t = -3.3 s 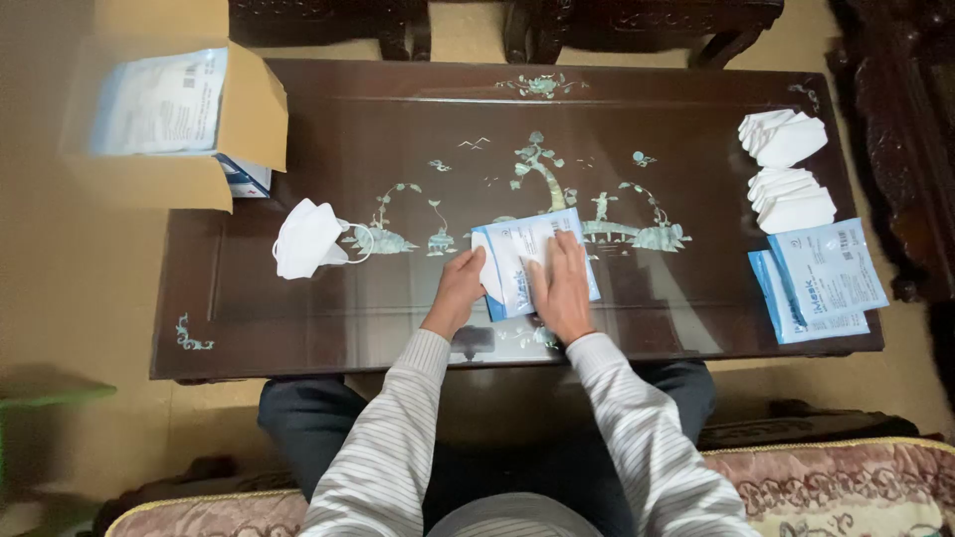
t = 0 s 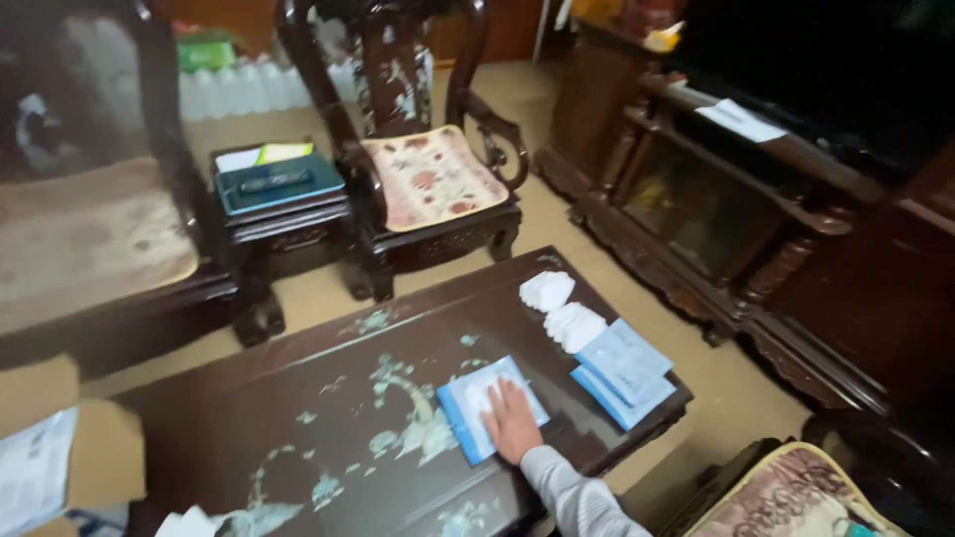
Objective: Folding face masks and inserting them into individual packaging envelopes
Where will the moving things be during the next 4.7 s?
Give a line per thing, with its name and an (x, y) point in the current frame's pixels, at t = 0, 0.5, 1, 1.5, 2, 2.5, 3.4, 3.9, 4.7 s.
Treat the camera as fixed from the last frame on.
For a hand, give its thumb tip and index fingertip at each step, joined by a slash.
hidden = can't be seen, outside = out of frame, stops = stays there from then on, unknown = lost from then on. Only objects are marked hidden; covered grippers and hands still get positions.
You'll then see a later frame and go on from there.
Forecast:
blue and white mask envelope: (491, 407) (493, 404) (491, 396) (491, 396) (491, 396) (491, 396) (487, 399) (416, 450) (408, 458)
white face mask: (188, 525) (268, 499) (336, 476) (365, 444) (367, 443) (373, 470) (369, 480) (379, 483) (385, 453)
right hand: (482, 415)/(488, 388) (482, 411)/(491, 385) (430, 420)/(428, 408) (382, 459)/(383, 462) (387, 462)/(385, 459) (392, 459)/(399, 447) (463, 421)/(470, 416) (405, 474)/(411, 469) (408, 463)/(408, 428)

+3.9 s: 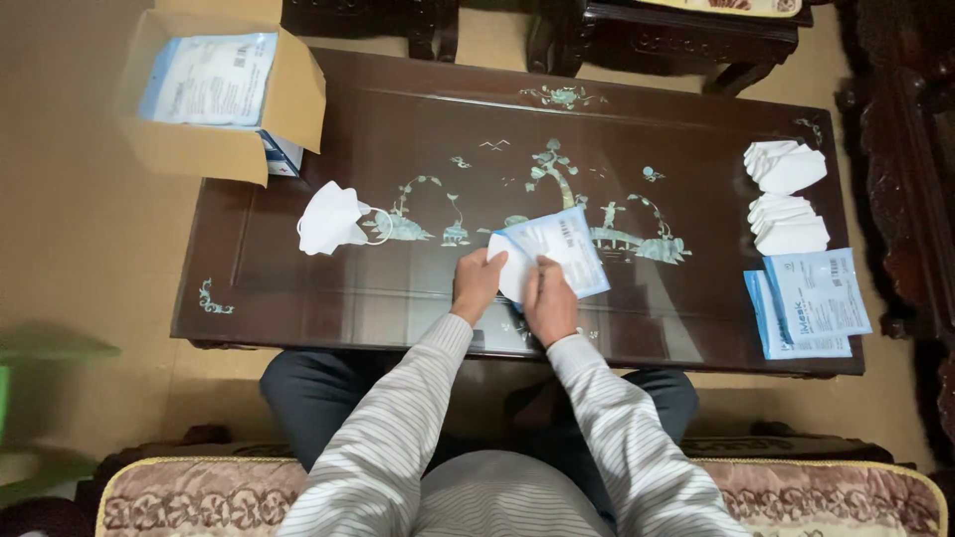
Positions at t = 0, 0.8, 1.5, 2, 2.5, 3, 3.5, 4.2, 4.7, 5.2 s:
blue and white mask envelope: (552, 258) (540, 260) (544, 259) (545, 259) (637, 255) stops
white face mask: (510, 267) (527, 251) hidden hidden hidden hidden hidden hidden hidden hidden
white face mask: (328, 218) (328, 218) (328, 218) (328, 218) (328, 218) (336, 214) (327, 215) (513, 241) (515, 239) (513, 273)
left hand: (506, 255)/(501, 255) (539, 253)/(526, 254) (532, 252)/(525, 251) (481, 249)/(468, 245) (478, 256)/(472, 248) (335, 240)/(301, 236) (332, 227)/(323, 224) (505, 244)/(496, 248) (506, 251)/(502, 252) (501, 263)/(501, 258)
right hand: (533, 272)/(539, 271) (539, 264)/(554, 234) (537, 267)/(547, 237) (533, 265)/(552, 235) (625, 255)/(647, 232) (629, 258)/(641, 256) (622, 252)/(646, 244) (522, 242)/(528, 256) (517, 250)/(521, 258) (526, 258)/(524, 253)

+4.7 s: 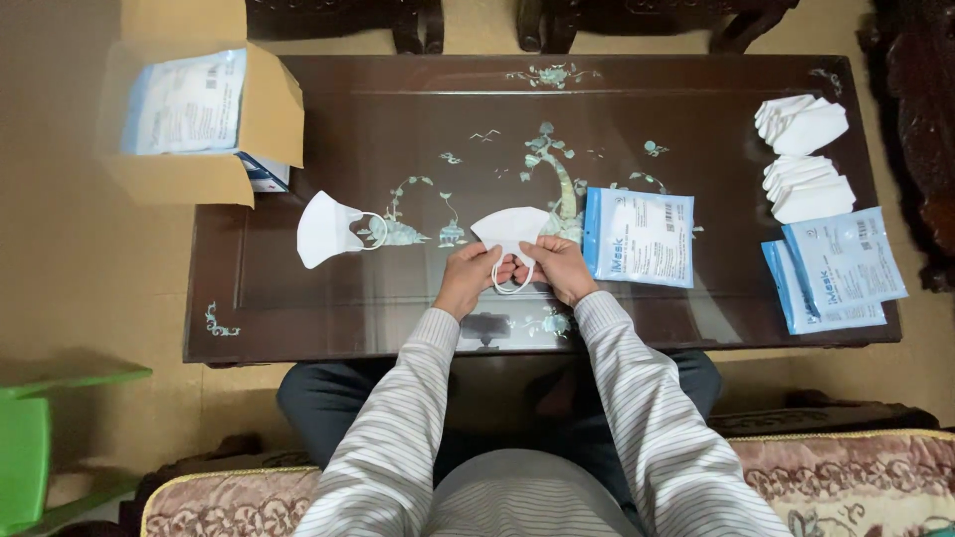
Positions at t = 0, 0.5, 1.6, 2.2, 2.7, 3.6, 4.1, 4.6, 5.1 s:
blue and white mask envelope: (639, 237) (639, 237) (638, 237) (566, 251) (543, 257) (544, 256) (544, 258) (541, 259) (643, 244)
white face mask: (510, 233) (512, 269) (504, 258) (523, 265) (510, 261) (530, 245) hidden hidden hidden
left hand: (502, 246)/(499, 247) (499, 259)/(499, 253) (501, 244)/(497, 242) (521, 258)/(514, 258) (515, 233)/(508, 242) (533, 253)/(524, 250) (536, 246)/(519, 245) (482, 249)/(471, 242) (479, 250)/(469, 244)
right hand: (513, 245)/(518, 252) (523, 252)/(522, 246) (594, 242)/(611, 236) (548, 265)/(555, 263) (544, 259)/(557, 228) (538, 260)/(548, 228) (538, 263)/(546, 230) (530, 266)/(543, 231) (630, 240)/(651, 216)

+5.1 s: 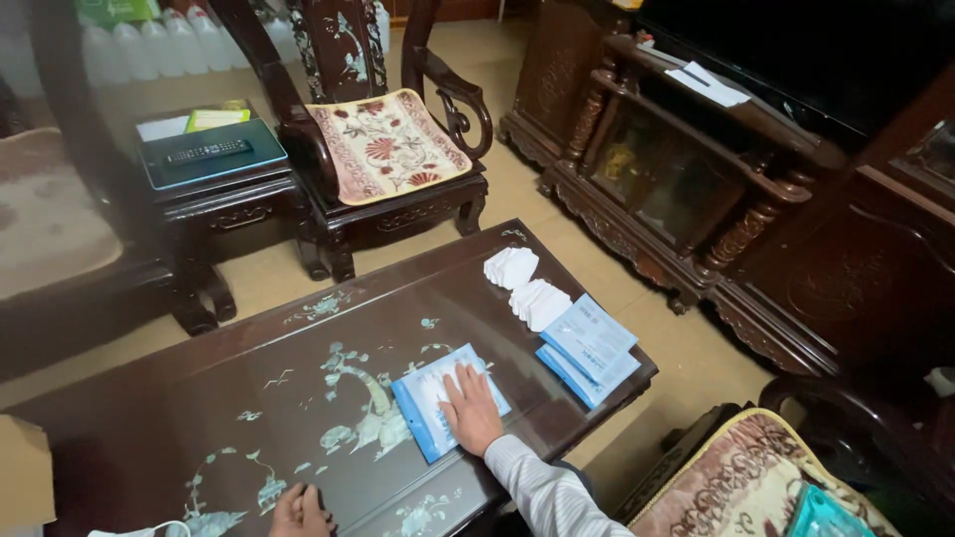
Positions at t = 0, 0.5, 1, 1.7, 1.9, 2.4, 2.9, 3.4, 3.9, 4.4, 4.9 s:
blue and white mask envelope: (451, 401) (456, 398) (452, 397) (453, 397) (450, 399) (446, 402) (446, 402) (446, 402) (445, 400) (446, 398) (384, 448)
white face mask: outside outside outside outside outside (323, 466) (322, 465) (334, 491) (331, 482) (332, 482) (354, 476)
left hand: (311, 489)/(301, 487) (291, 496)/(284, 493) outside outside outside (316, 480)/(316, 486) (330, 481)/(328, 483) (283, 489)/(314, 473) (322, 475)/(322, 474) (322, 475)/(325, 475) (354, 471)/(352, 472)
right hand: (440, 403)/(446, 375) (448, 403)/(448, 378) (443, 402)/(446, 377) (443, 403)/(448, 375) (433, 409)/(445, 372) (340, 461)/(351, 471) (341, 472)/(341, 473) (352, 470)/(353, 458) (411, 417)/(421, 396) (425, 416)/(430, 414) (368, 474)/(374, 470)

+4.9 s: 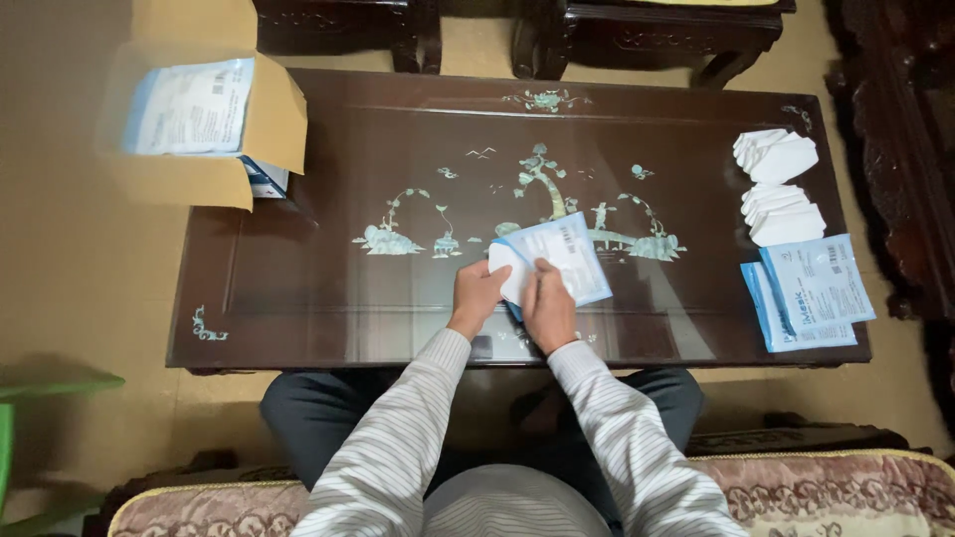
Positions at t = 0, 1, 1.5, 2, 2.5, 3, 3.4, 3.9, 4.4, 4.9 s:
blue and white mask envelope: (555, 264) (528, 267) (529, 270) (527, 271) (321, 129) (205, 104) (211, 122) (195, 103) stops
stack of white face masks: (782, 213) (782, 213) (782, 213) (782, 213) (782, 213) (782, 213) (782, 213) (782, 213) (754, 217) (670, 227)
left hand: (510, 267)/(506, 267) (529, 263)/(517, 267) (540, 259)/(523, 261) (513, 265)/(465, 251) (255, 149)/(262, 153) (155, 84)/(111, 34) (229, 150)/(223, 119) (441, 269)/(423, 244) stops
right hand: (531, 277)/(536, 277) (538, 273)/(554, 240) (539, 274)/(554, 243) (537, 272)/(546, 249) (555, 271)/(581, 245) (559, 272)/(583, 246) (559, 272)/(576, 246) (635, 254)/(633, 252) (772, 223)/(779, 205) (669, 230)/(701, 186)

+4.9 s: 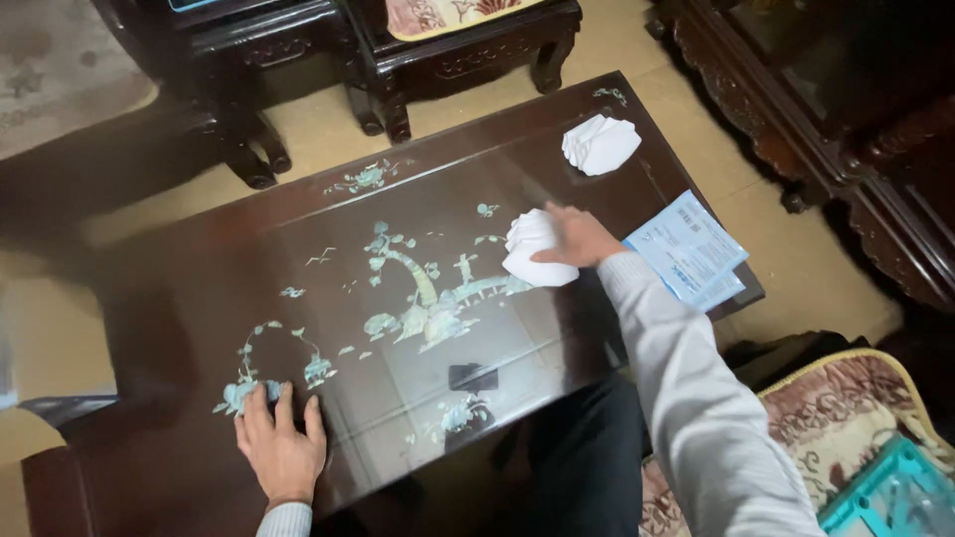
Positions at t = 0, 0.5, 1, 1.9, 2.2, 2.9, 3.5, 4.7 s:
stack of white face masks: (540, 248) (478, 306) (237, 381) (154, 425) stops
white face mask: hidden hidden hidden (295, 385) (381, 359) (372, 356) (390, 361) (361, 384)
blue and white mask envelope: (686, 246) (686, 246) (686, 246) (686, 246) (686, 246) (686, 246) (686, 246) (495, 302)
left hand: (312, 402)/(287, 387) (363, 389)/(319, 368) (239, 401)/(220, 400) (286, 412)/(279, 408) (340, 372)/(353, 370) (384, 369)/(378, 365) (348, 365)/(373, 351) (355, 377)/(354, 372)
right hand: (533, 260)/(547, 201) (462, 315)/(476, 294) (418, 348)/(432, 326) (432, 345)/(443, 321) (388, 359)/(392, 353) (394, 362)/(392, 358) (416, 350)/(424, 337) (469, 331)/(480, 322)

